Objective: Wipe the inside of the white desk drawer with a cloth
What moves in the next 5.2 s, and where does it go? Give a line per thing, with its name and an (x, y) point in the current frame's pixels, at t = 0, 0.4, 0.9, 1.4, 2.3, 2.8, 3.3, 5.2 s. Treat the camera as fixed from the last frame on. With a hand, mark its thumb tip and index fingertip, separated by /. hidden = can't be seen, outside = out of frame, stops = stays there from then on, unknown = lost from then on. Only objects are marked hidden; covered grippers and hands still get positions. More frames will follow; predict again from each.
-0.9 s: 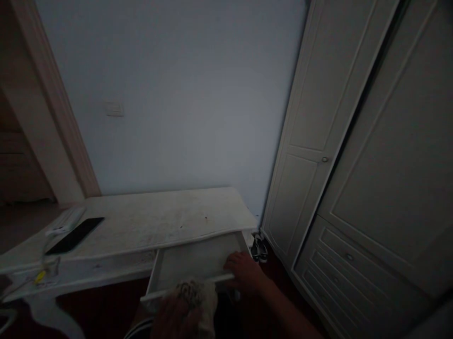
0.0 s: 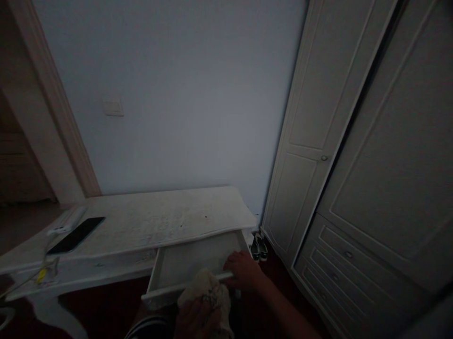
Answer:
off-white cleaning cloth: (207, 297) (221, 293) (219, 299) (220, 290) (235, 285) (229, 290) hidden hidden
left hand: (220, 317)/(214, 311) (235, 310)/(229, 309) (234, 314)/(226, 317) (239, 304)/(233, 303) (254, 304)/(246, 297) (260, 303)/(250, 295) unknown
right hand: (222, 286)/(225, 272) (227, 285)/(225, 272) (227, 286)/(227, 272) (232, 283)/(228, 269) (238, 274)/(238, 270) (238, 277)/(237, 271) (246, 281)/(233, 265) (242, 287)/(235, 271)

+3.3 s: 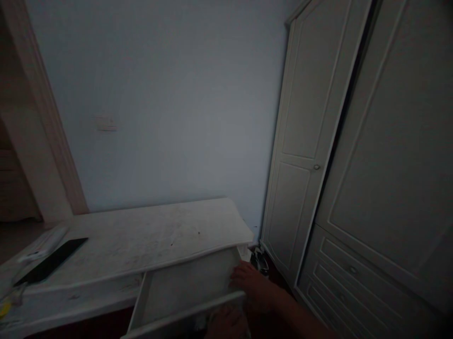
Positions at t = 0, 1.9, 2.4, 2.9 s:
right hand: (244, 308)/(229, 289) (239, 316)/(232, 297) stops

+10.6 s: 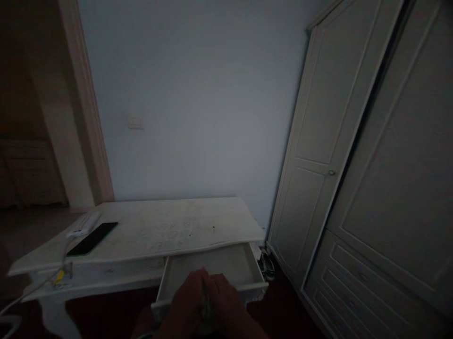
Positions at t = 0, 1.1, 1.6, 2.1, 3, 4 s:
off-white cleaning cloth: (206, 307) (228, 299) (214, 299) (237, 299) (213, 308) (203, 312)
right hand: (203, 314)/(199, 272) (239, 300)/(231, 281) (226, 305)/(223, 287) (248, 310)/(239, 281) (226, 314)/(220, 288) (217, 314)/(213, 292)

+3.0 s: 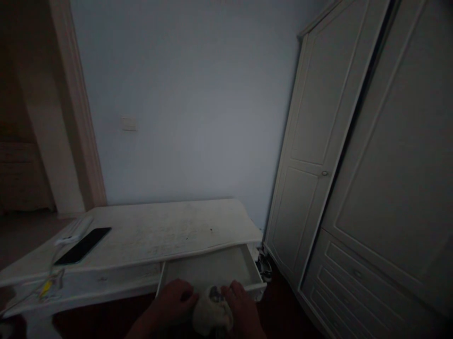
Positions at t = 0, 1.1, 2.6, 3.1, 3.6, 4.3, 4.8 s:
off-white cleaning cloth: (212, 312) (202, 317) (262, 309) (248, 314) (234, 319) stops
right hand: (225, 318)/(219, 291) (216, 318)/(212, 296) (270, 315)/(269, 293) (254, 322)/(255, 299) (241, 325)/(240, 300) (238, 322)/(238, 298) (242, 321)/(242, 299)

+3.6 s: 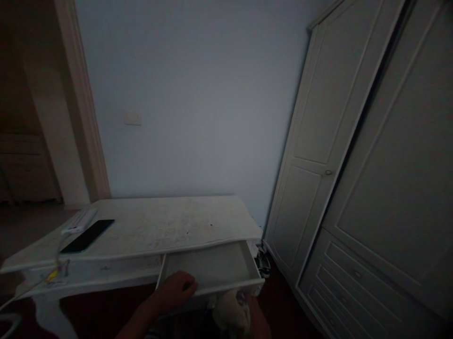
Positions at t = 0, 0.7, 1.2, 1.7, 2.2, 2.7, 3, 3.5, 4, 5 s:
off-white cleaning cloth: (232, 312) (231, 311) (233, 312) (237, 311) (240, 310) (238, 304) (229, 310) (253, 304) (247, 311) (254, 297)

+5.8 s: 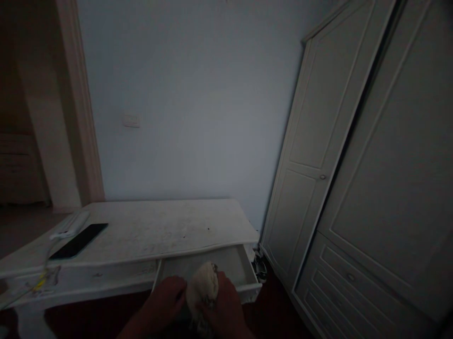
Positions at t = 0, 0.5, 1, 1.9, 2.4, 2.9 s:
off-white cleaning cloth: (202, 291) (242, 285) (171, 297) (160, 300) (143, 301) (168, 315)
left hand: (186, 293)/(183, 300) (173, 300)/(173, 305) (164, 290)/(169, 273) (144, 313)/(148, 291) unknown
right hand: (202, 305)/(211, 275) (246, 287)/(241, 258) (174, 322)/(175, 276) (161, 324)/(165, 278) (139, 319)/(139, 291) outside

